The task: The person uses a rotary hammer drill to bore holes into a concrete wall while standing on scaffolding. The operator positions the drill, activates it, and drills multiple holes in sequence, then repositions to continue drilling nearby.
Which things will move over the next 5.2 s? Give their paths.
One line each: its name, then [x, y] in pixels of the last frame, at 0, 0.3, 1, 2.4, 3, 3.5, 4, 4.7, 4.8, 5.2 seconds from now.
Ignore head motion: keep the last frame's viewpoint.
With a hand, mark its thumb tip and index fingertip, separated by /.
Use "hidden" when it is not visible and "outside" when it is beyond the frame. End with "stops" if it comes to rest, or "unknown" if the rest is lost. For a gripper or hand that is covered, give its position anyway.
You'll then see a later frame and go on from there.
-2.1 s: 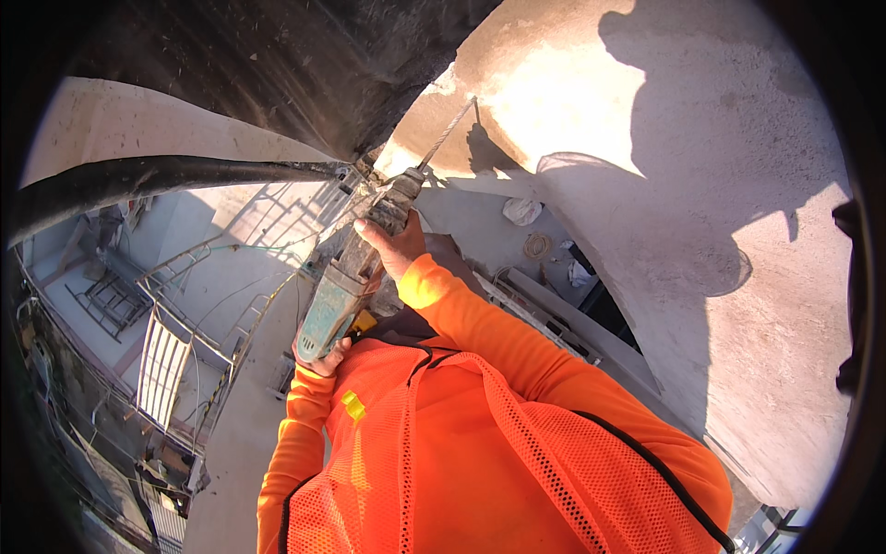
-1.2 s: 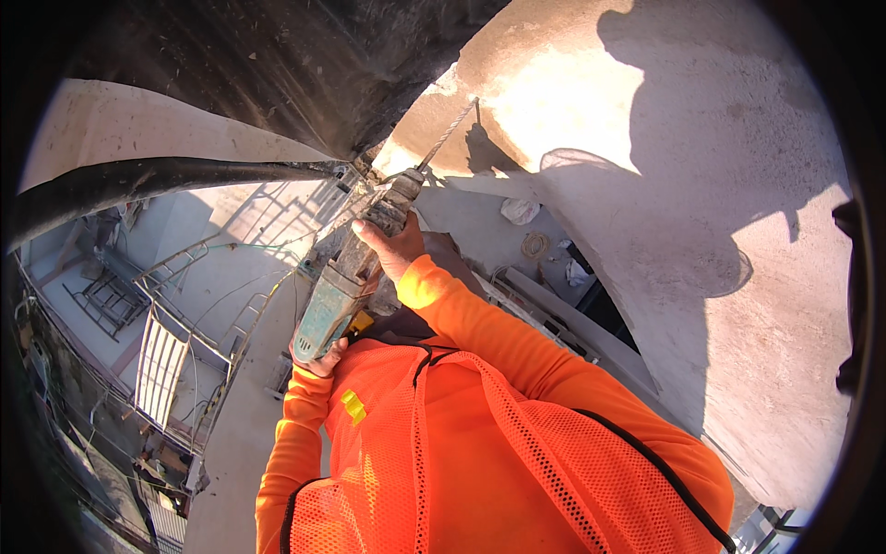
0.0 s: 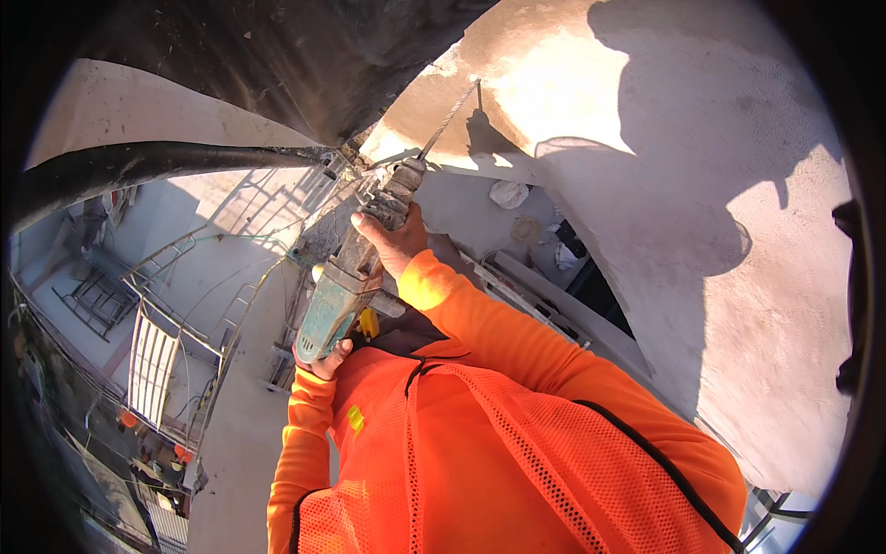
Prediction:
teal and grey rotary hammer drill: [356, 258] [354, 259] [357, 254] [367, 249] [369, 255] [374, 260] [373, 259] stops
left hand: [350, 343]/[332, 317] [346, 342]/[332, 315] [349, 329]/[333, 301] [354, 326]/[338, 299] [357, 333]/[342, 308] [367, 344]/[341, 320] [353, 344]/[335, 317] [323, 336]/[331, 318] [331, 338]/[332, 316] [323, 337]/[337, 308]
right hand: [358, 216]/[387, 198] [357, 211]/[388, 198] [368, 195]/[394, 180] [371, 200]/[398, 181] [379, 204]/[399, 185] [394, 200]/[402, 190] [395, 201]/[399, 192] [393, 200]/[399, 186] stops

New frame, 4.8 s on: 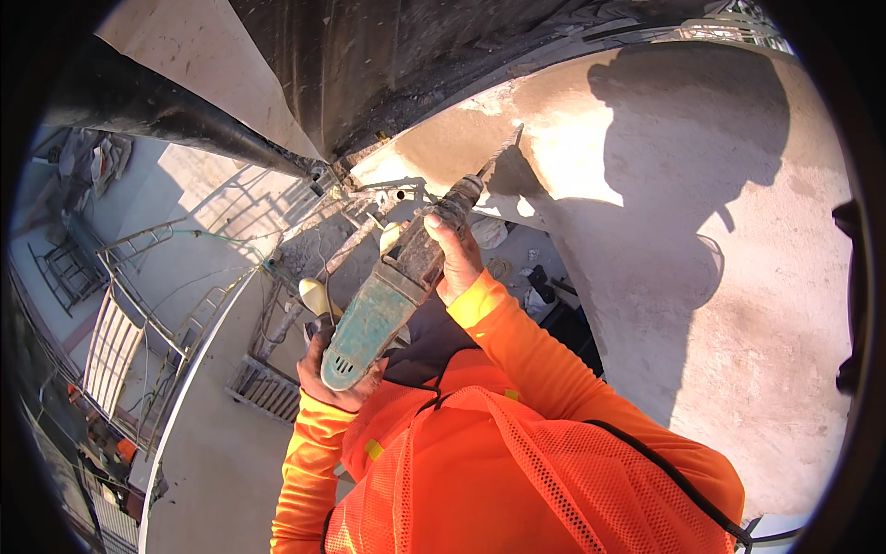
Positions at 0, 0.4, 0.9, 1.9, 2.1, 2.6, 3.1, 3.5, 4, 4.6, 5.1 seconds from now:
teal and grey rotary hammer drill: [403, 274] [399, 273] [398, 270] [383, 270] [381, 265] [388, 264] [382, 260] [382, 258] [378, 256] [373, 254] [372, 251]
left hand: [363, 351]/[352, 330] [345, 350]/[356, 322] [327, 345]/[346, 319] [364, 357]/[343, 327] [360, 345]/[346, 318] [368, 334]/[353, 310] [361, 329]/[341, 299] [361, 327]/[340, 295] [358, 329]/[338, 298] [354, 325]/[342, 298] [351, 321]/[340, 301]
right hand: [433, 220]/[431, 209] [429, 219]/[427, 210] [428, 218]/[426, 210] [413, 218]/[426, 212] [402, 217]/[424, 212] [398, 221]/[431, 214] [395, 220]/[430, 214] [394, 217]/[428, 213] [392, 216]/[425, 211] stops

